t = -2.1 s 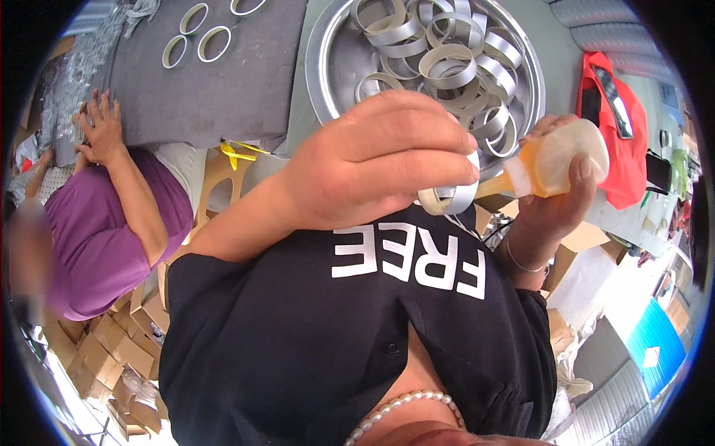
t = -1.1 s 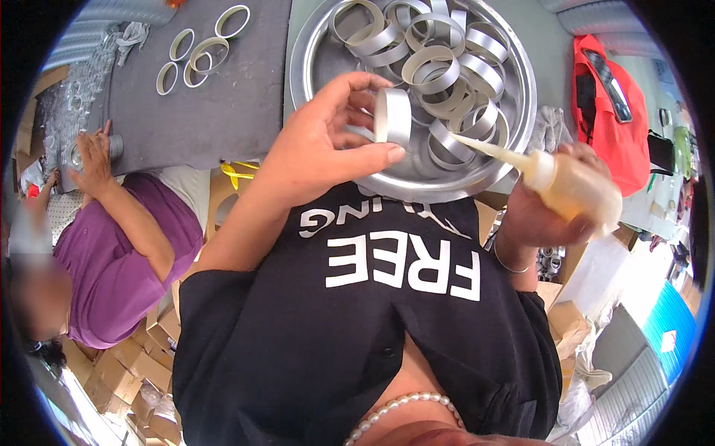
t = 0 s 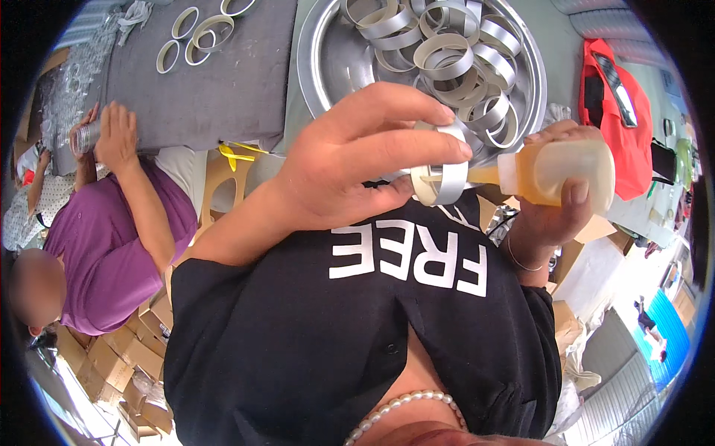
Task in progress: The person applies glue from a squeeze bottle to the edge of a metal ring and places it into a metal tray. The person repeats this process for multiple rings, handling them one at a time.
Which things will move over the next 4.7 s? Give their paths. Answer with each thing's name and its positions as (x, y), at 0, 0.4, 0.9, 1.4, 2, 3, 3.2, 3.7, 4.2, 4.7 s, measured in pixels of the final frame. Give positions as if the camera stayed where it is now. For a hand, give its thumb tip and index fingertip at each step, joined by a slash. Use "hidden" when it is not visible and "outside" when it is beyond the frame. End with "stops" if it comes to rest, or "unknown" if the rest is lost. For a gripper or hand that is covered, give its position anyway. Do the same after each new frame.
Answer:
glue squeeze bottle: (555, 175) (537, 122) (568, 126) (571, 133) (578, 144) (564, 136) (577, 150) (528, 267) (523, 253) (565, 220)
silver ring: (439, 165) (436, 158) outside stops
silver ring: (370, 8) (370, 8) (370, 8) (351, 41) (412, 105) (389, 110) (386, 109) (412, 135) (422, 146) (447, 173)
left hand: (408, 171)/(448, 151) (399, 160)/(435, 122) (350, 37)/outside (347, 65)/(345, 11) (412, 129)/(403, 76) (391, 136)/(388, 85) (388, 136)/(400, 78) (362, 85)/(427, 128) (415, 151)/(424, 110) (420, 193)/(457, 152)
right hand: (576, 182)/(563, 129) (572, 115)/(517, 97) (611, 133)/(558, 95) (613, 148)/(566, 104) (618, 160)/(577, 116) (586, 141)/(558, 115) (608, 167)/(580, 126) (468, 302)/(575, 264) (467, 288)/(562, 242) (539, 259)/(598, 169)

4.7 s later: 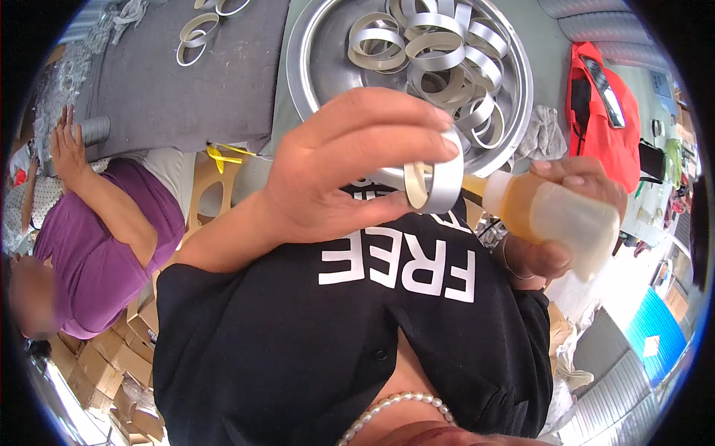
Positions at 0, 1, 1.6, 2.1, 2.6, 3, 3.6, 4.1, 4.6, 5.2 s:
glue squeeze bottle: (553, 216) (573, 142) (573, 145) (568, 145) (570, 152) (559, 145) (635, 179) (630, 174) (623, 165) (624, 173)
silver ring: (433, 173) (253, 7) stops
silver ring: hidden (381, 63) (384, 103) (362, 142) (310, 120) (309, 101) (321, 93) (325, 103) (319, 55) (332, 38)
left hand: (407, 193)/(443, 150) (373, 54)/(375, 36) (386, 130)/(374, 83) (344, 171)/(376, 107) (315, 144)/(312, 89) (321, 128)/(300, 111) (326, 123)/(305, 107) (331, 129)/(328, 72) (325, 64)/(320, 23) (330, 24)/(332, 18)
right hand: (527, 255)/(585, 166) (612, 150)/(566, 113) (611, 156)/(568, 116) (606, 158)/(566, 118) (608, 171)/(568, 120) (595, 162)/(553, 111) (643, 204)/(639, 166) (640, 199)/(636, 159) (636, 187)/(632, 151) (635, 198)/(632, 154)

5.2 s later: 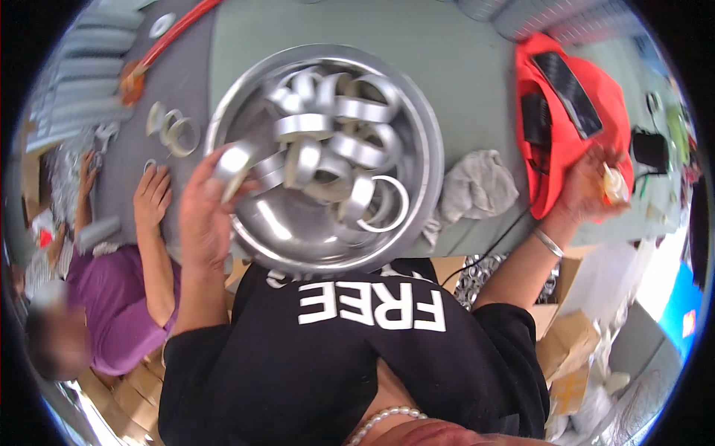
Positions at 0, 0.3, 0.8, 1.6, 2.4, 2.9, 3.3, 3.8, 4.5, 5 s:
glue squeeze bottle: (613, 186) (594, 230) (459, 232) (351, 365) (441, 219) (508, 205) (512, 214) (483, 206) (511, 222) (381, 382)
silver ring: (232, 169) (300, 203) (293, 257) (293, 266) (309, 289) (161, 176) stops
silver ring: hidden hidden hidden hidden hidden hidden (265, 204) (301, 216) (264, 253) (278, 271)
left hand: (211, 178)/(230, 147) (254, 207)/(304, 183) (250, 267)/(306, 222) (272, 297)/(297, 227) (287, 287)/(278, 286) (230, 188)/(205, 152) (275, 195)/(271, 163) (304, 226)/(295, 190) (271, 270)/(266, 222) (248, 265)/(297, 239)
right hand: (629, 215)/(621, 157) (621, 255)/(600, 203) (523, 275)/(451, 188) (337, 381)/(347, 366) (505, 212)/(426, 190) (560, 209)/(489, 178) (561, 220)/(497, 180) (522, 203)/(474, 182) (556, 229)/(505, 188) (367, 412)/(404, 387)

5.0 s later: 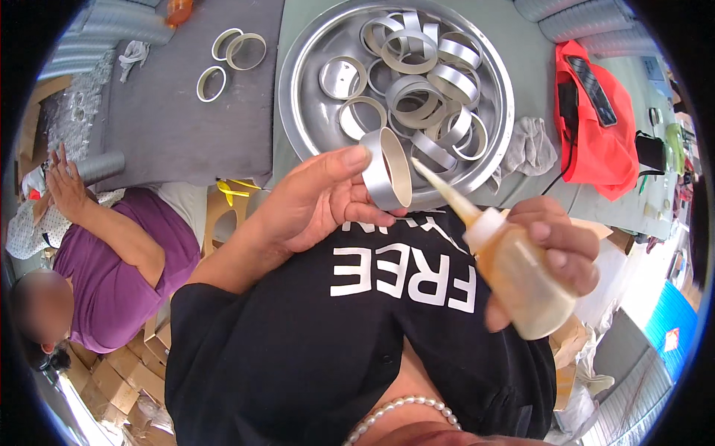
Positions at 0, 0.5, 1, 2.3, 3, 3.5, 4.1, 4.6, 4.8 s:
glue squeeze bottle: (520, 275) (483, 259) (518, 238) (573, 165) (562, 155) (486, 264) (510, 244) (521, 137) (553, 138)
silver ring: (387, 169) (388, 178) (399, 188) (230, 80) stops
silver ring: (363, 117) (363, 117) (363, 117) (370, 127) (360, 186) (389, 177) (402, 182) (388, 183) (256, 126)
left hand: (355, 155)/(391, 153) (368, 163)/(400, 162) (390, 225)/(408, 143) (360, 140)/(380, 104) (357, 206)/(372, 152) (355, 140)/(401, 170) (394, 221)/(410, 138) (364, 199)/(373, 144) (272, 145)/(247, 101)
right hand: (482, 336)/(563, 254) (433, 295)/(511, 242) (484, 300)/(539, 200) (607, 170)/(560, 137) (605, 174)/(550, 126) (442, 315)/(525, 244) (467, 293)/(532, 209) (567, 131)/(512, 114) (585, 136)/(540, 111)

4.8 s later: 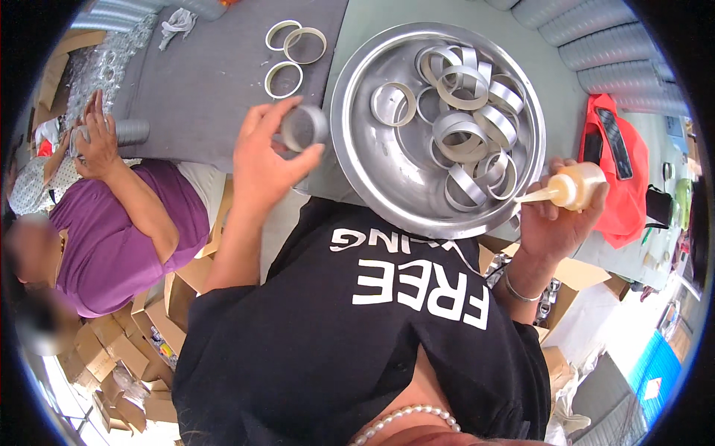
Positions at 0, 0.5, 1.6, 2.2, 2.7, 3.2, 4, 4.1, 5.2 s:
glue squeeze bottle: (577, 186) (580, 198) (520, 288) (559, 209) (588, 198) (595, 218) stops
silver ring: (303, 127) (226, 129) (226, 129) hidden hidden hidden hidden hidden hidden
silver ring: (393, 104) (398, 111) (452, 212) (462, 240) (262, 105) stops
left hand: (314, 149)/(296, 100) (389, 128)/(406, 83) (445, 262)/(468, 173) (448, 246)/(478, 231) (288, 110)/(256, 76) (424, 114)/(449, 99) (411, 146)/(433, 109) (409, 156)/(433, 111) (434, 207)/(446, 156)
right hand: (605, 188)/(570, 161) (615, 207)/(578, 173) (480, 327)/(550, 270) (593, 204)/(551, 176) (617, 204)/(584, 175) (621, 225)/(595, 188) (615, 230)/(592, 193) stops

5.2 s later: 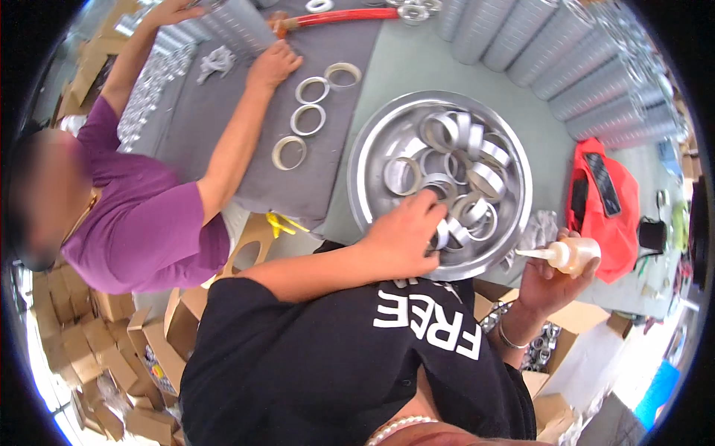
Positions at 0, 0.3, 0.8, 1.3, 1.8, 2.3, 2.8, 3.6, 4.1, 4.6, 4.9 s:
glue squeeze bottle: (573, 255) (572, 296) (507, 308) (530, 294) (552, 226) (559, 242) (555, 243) (555, 310) (492, 312) (527, 294) (540, 263)
silver ring: (438, 232) (439, 215) (446, 242) (455, 255) (424, 232) (298, 150) stops
silver ring: (402, 175) (402, 175) (402, 175) (402, 175) (402, 175) (402, 175) (407, 210) (435, 238) (433, 246) (442, 256) (446, 259)
left hand: (433, 253)/(445, 208) (425, 224)/(442, 188) (430, 219)/(448, 230) (428, 275)/(466, 224) (412, 251)/(426, 197) (380, 191)/(391, 140) (393, 227)/(409, 185) (421, 224)/(438, 221) (419, 218)/(440, 233) (425, 282)/(452, 227) (433, 273)/(455, 260)
right hand: (598, 264)/(574, 233) (580, 320)/(595, 269) (466, 343)/(535, 294) (509, 329)/(551, 262) (584, 226)/(543, 210) (589, 242)/(564, 221) (582, 248)/(557, 229) (545, 350)/(575, 279) (451, 342)/(515, 300) (501, 348)/(540, 266) (561, 267)/(546, 222)

